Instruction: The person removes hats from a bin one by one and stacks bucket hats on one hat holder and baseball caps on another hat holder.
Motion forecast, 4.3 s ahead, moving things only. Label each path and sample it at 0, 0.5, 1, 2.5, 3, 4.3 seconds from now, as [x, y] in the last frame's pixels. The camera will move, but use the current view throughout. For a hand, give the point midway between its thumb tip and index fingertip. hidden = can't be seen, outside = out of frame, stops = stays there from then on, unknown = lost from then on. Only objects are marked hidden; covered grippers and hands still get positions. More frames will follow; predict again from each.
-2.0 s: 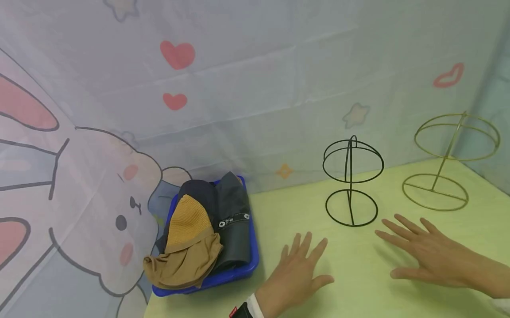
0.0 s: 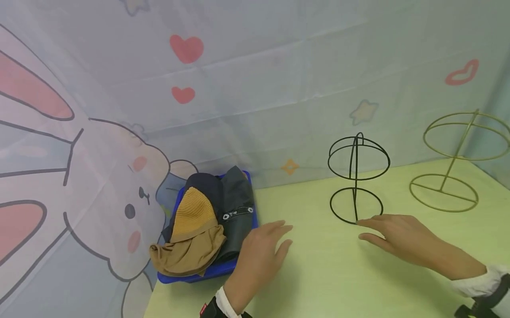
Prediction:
left hand: [296, 228] [250, 212] [206, 206] [189, 217] [185, 221] [194, 207]
right hand: [358, 225] [330, 224] [289, 225] [226, 241] [226, 243] [241, 249]

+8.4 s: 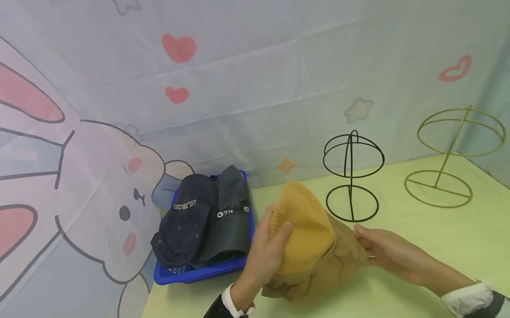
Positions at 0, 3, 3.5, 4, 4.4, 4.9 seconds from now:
yellow and tan bucket hat: [311, 241] [355, 252] [347, 247] [333, 211] [333, 209] [337, 222]
left hand: [296, 208] [287, 232] [292, 223] [271, 224] [273, 220] [281, 232]

